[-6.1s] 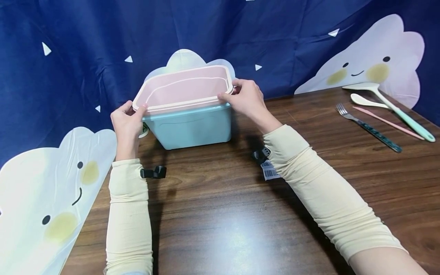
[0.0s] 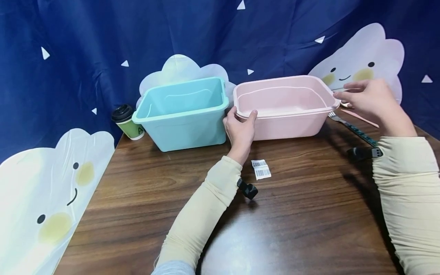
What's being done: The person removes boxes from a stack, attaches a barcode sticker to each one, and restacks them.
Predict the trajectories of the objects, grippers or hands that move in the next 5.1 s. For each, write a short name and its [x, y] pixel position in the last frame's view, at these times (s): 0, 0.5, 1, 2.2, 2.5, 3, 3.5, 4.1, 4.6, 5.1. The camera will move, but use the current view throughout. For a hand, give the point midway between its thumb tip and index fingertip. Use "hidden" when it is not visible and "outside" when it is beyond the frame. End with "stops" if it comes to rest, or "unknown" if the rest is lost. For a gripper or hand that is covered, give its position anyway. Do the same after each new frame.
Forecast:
barcode sticker: [259, 163] [259, 163] [259, 163] [259, 164] [256, 162] [249, 146] [247, 143] [247, 144] [248, 143] [251, 135]
barcode sticker: [263, 173] [263, 173] [263, 173] [262, 173] [257, 171] [241, 156] [241, 155] [242, 154] stops
white sticker backing paper: [261, 169] [261, 169] [261, 169] [260, 169] [257, 166] [244, 152] [243, 150] [243, 150] [247, 150] [249, 146]
left hand: [250, 109] [248, 114] [238, 127] [230, 135] [238, 141] [245, 142] stops
right hand: [343, 90] [316, 87] [265, 134] [263, 165] [258, 162] [251, 148] [250, 145] [249, 144] [253, 137] [258, 129]

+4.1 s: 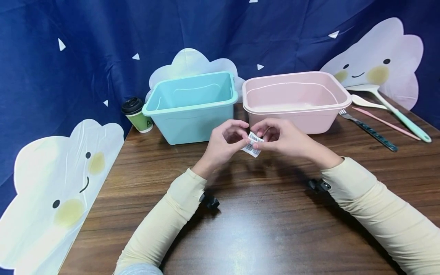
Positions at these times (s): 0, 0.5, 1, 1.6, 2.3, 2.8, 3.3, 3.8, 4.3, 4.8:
barcode sticker: [256, 139] [257, 138] [261, 130] [266, 123] [265, 126] [263, 129] [256, 133] [253, 138] [245, 134] [221, 128]
barcode sticker: [251, 150] [252, 150] [254, 150] [255, 157] [247, 161] [241, 166] stops
white sticker backing paper: [252, 145] [256, 145] [258, 142] [259, 150] [250, 156] [240, 159] stops
left hand: [253, 133] [254, 134] [255, 135] [257, 142] [249, 148] [246, 144] [253, 134] [253, 133] [246, 131] [223, 127]
right hand: [258, 139] [262, 133] [267, 125] [273, 118] [271, 122] [269, 124] [264, 129] [261, 136] [255, 136] [231, 134]

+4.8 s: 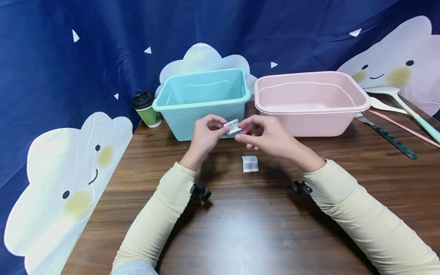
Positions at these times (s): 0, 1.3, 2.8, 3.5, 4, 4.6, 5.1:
barcode sticker: [232, 127] [209, 118] stops
left hand: [233, 126] [210, 117] [206, 116] [204, 117] [209, 116] stops
right hand: [242, 134] [218, 126] [216, 130] [215, 131] [215, 129] [217, 127] [219, 126]

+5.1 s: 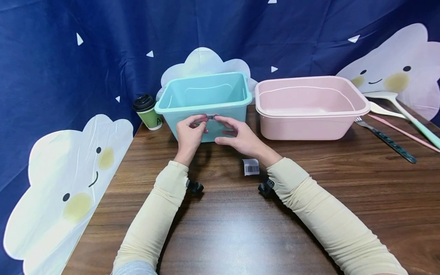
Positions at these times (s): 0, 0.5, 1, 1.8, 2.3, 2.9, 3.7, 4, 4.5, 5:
barcode sticker: [252, 169] [252, 169] [252, 169] [252, 169] [252, 169] [252, 169] [250, 165] [251, 154] [255, 144] [257, 143]
white sticker backing paper: [250, 162] [250, 162] [250, 162] [250, 162] [250, 162] [253, 162] [252, 160] [252, 147] [255, 139] [258, 138]
left hand: [212, 119] [214, 119] [215, 119] [211, 122] [240, 143] [254, 161] [254, 161] [253, 154] [257, 143] [259, 139]
right hand: [220, 128] [222, 127] [222, 127] [235, 126] [259, 146] [262, 161] [261, 160] [262, 154] [262, 145] [263, 144]

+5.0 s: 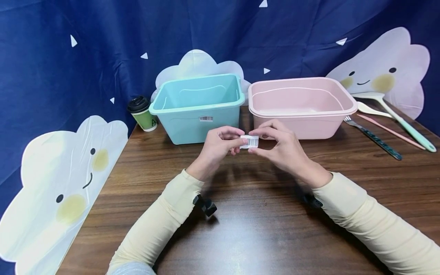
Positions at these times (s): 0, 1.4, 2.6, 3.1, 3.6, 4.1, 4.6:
white sticker backing paper: [250, 137] [251, 138] [251, 139] [249, 146] stops
left hand: [251, 138] [251, 138] [250, 137] [249, 135] [248, 133] stops
right hand: [255, 143] [256, 145] [256, 150] [258, 144] [260, 144] [264, 156] [265, 135]

